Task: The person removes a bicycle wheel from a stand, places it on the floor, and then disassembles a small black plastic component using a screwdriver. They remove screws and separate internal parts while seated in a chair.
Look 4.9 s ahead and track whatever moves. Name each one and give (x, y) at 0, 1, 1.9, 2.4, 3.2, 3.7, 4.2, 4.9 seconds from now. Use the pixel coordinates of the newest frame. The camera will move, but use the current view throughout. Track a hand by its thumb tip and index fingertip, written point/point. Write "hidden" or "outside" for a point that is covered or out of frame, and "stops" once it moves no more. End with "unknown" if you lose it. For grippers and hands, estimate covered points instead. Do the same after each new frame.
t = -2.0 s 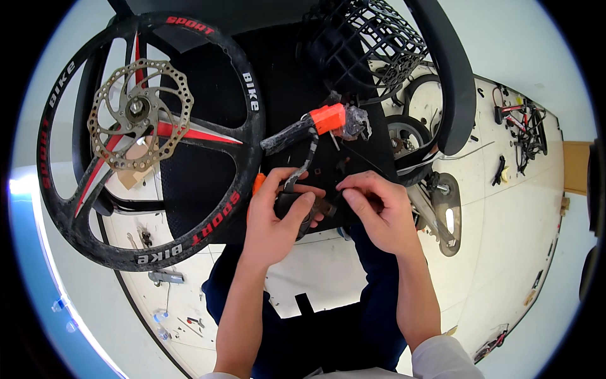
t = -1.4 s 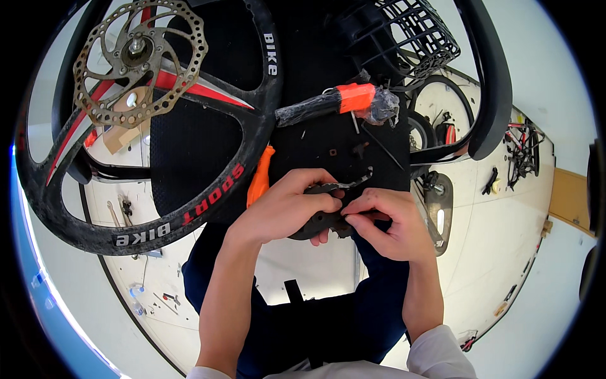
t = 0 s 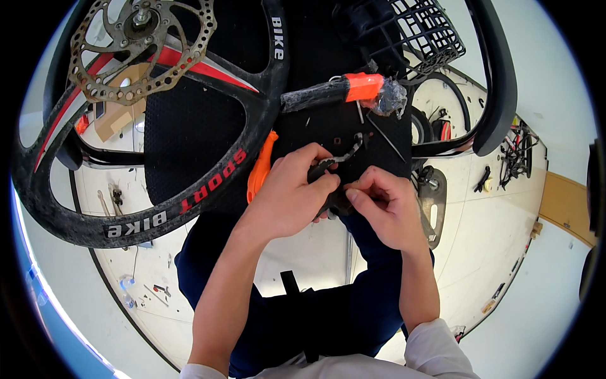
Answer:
black bicycle brake lever and shifter assembly: (331, 194) (301, 174) (301, 171) (308, 172) (313, 172) (321, 200) (322, 201) (331, 158)
small black hex key: hidden (414, 150) (364, 133) (365, 137) (394, 175) (381, 174) (376, 179) (358, 168)
left hand: (336, 177)/(335, 171) (309, 146)/(310, 136) (306, 145)/(306, 134) (311, 145)/(312, 135) (319, 146)/(316, 136) (333, 178)/(335, 173) (333, 180)/(335, 173) (338, 167)/(331, 147)
right hand: (351, 193)/(358, 198) (416, 139)/(415, 129) (375, 141)/(382, 138) (370, 158)/(377, 155) (391, 199)/(389, 173) (373, 185)/(370, 187) (374, 183)/(379, 185) (364, 175)/(353, 183)

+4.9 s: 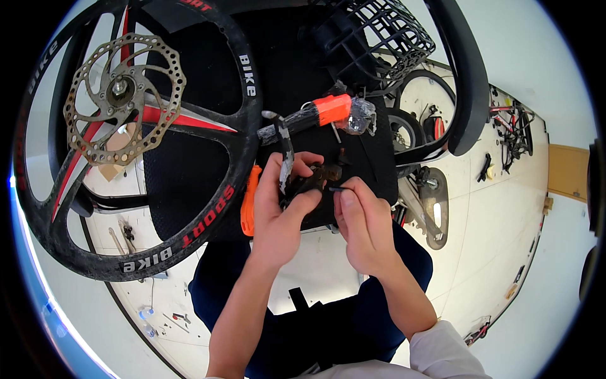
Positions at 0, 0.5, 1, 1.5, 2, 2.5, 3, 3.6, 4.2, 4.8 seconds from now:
black bicycle brake lever and shifter assembly: (308, 185) (322, 190) (319, 193) (323, 196) (328, 201) (322, 205) (319, 220) (326, 201) (329, 203) (321, 203)
small black hex key: (337, 189) (336, 190) (334, 189) (338, 194) (343, 200) (348, 206) (389, 200) (351, 198) (350, 196) (340, 198)
left hand: (316, 192)/(307, 175) (322, 205)/(317, 166) (319, 211)/(316, 175) (326, 211)/(315, 185) (326, 217)/(315, 176) (305, 200)/(310, 181) (307, 200)/(310, 190) (324, 225)/(319, 168) (331, 229)/(328, 172) (323, 221)/(328, 180)
right hand: (342, 195)/(335, 203) (339, 189)/(337, 193) (336, 191)/(330, 209) (340, 184)/(336, 214) (336, 190)/(323, 212) (349, 214)/(351, 232) (385, 207)/(387, 212) (347, 208)/(351, 201) (350, 200)/(355, 197) (341, 207)/(339, 201)

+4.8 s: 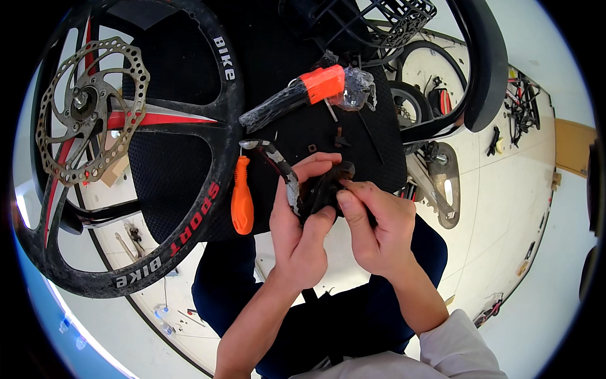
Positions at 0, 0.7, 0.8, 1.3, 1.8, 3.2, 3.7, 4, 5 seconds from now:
black bicycle brake lever and shifter assembly: (319, 194) (326, 191) (327, 190) (323, 176) (314, 169) (327, 168) (331, 163) (325, 162) (329, 169)
small black hex key: (341, 186) (372, 177) (369, 178) (370, 185) (383, 151) (383, 138) (375, 163) (370, 176) (347, 170)
left hand: (323, 214)/(325, 167) (289, 187)/(329, 147) (289, 187)/(329, 147) (324, 197)/(313, 127) (327, 190)/(300, 124) (301, 166)/(308, 160) (308, 174)/(306, 152) (314, 178)/(299, 143) (325, 182)/(317, 147)
right hand: (342, 196)/(340, 189) (377, 179)/(370, 185) (372, 180)/(367, 183) (345, 198)/(347, 171) (356, 154)/(354, 145) (366, 143)/(362, 141) (358, 175)/(358, 156) (352, 190)/(349, 173) (345, 177)/(352, 168)

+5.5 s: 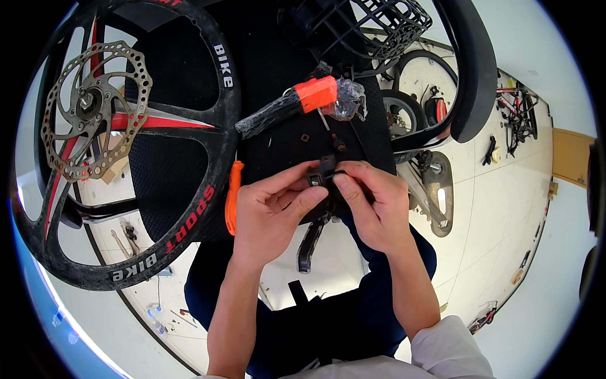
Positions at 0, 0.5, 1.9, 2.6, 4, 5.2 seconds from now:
left hand: (322, 195)/(317, 162) (320, 192)/(319, 167) (313, 192)/(306, 181) (303, 181)/(299, 181) (317, 195)/(308, 191) (300, 178)/(300, 178)
right hand: (339, 178)/(338, 170) (334, 183)/(336, 174) (333, 177)/(335, 177) (329, 177)/(333, 176) (339, 184)/(332, 192) (362, 172)/(352, 191)

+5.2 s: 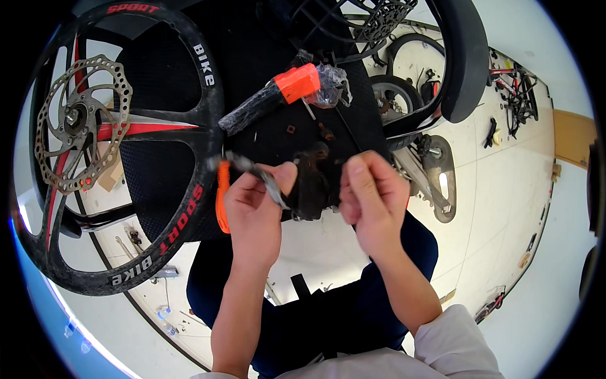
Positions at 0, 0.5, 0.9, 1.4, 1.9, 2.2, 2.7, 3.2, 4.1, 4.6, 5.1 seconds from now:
black bicycle brake lever and shifter assembly: (309, 188) (308, 187) (263, 179) (264, 169) (264, 185) (254, 238) (279, 250) (294, 241) (304, 166) (312, 173) (317, 166)
small black hex key: hidden (348, 159) (326, 160) (308, 151) (320, 154) (327, 155) stops
large black hex key: hidden hidden hidden hidden hidden hidden hidden hidden hidden (351, 187) (362, 156)
left hand: (287, 171)/(288, 171) (278, 167)/(284, 169) (212, 166)/(246, 153) (233, 166)/(244, 141) (247, 188)/(244, 155) (241, 241)/(236, 210) (265, 256)/(258, 226) (285, 252)/(280, 224) (293, 167)/(289, 142) (320, 184)/(308, 154) (324, 179)/(310, 147)
right hand: (351, 160)/(343, 181) (326, 160)/(324, 154) (327, 171)/(328, 157) (313, 162)/(308, 146) (314, 190)/(312, 180) (309, 232)/(310, 230) (304, 205)/(312, 198) (305, 192)/(309, 183) (355, 158)/(337, 152) (403, 132)/(388, 128) (380, 122)/(355, 135)

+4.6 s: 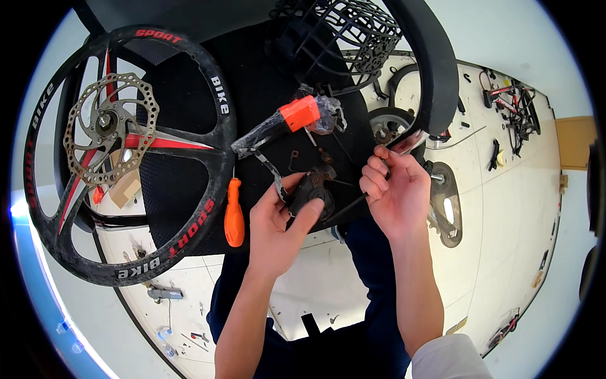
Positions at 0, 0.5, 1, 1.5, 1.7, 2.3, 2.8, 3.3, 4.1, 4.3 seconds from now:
black bicycle brake lever and shifter assembly: (312, 194) (316, 188) (311, 199) (300, 199) (293, 195) (294, 194) (294, 199) (290, 193) (291, 199) (291, 199)
small black hex key: (338, 182) (338, 182) (338, 182) (338, 182) (338, 182) (338, 182) (338, 182) (338, 182) (338, 182) (321, 179)
large black hex key: (348, 208) (357, 179) (361, 177) (349, 178) (352, 179) (352, 178) (351, 183) (353, 175) (346, 194) hidden
left hand: (318, 204)/(308, 177) (322, 199)/(310, 171) (289, 204)/(292, 176) (291, 210)/(282, 175) (296, 210)/(281, 174) (300, 211)/(285, 177) (293, 209)/(290, 187) (282, 199)/(278, 174) stops
right hand: (394, 154)/(381, 152) (372, 146)/(350, 160) (375, 150)/(368, 169) (373, 156)/(360, 170) (365, 167)/(354, 176) (365, 171)/(355, 175) (347, 181)/(342, 183) (364, 166)/(355, 174) (332, 192)/(347, 191) (333, 191)/(337, 190)

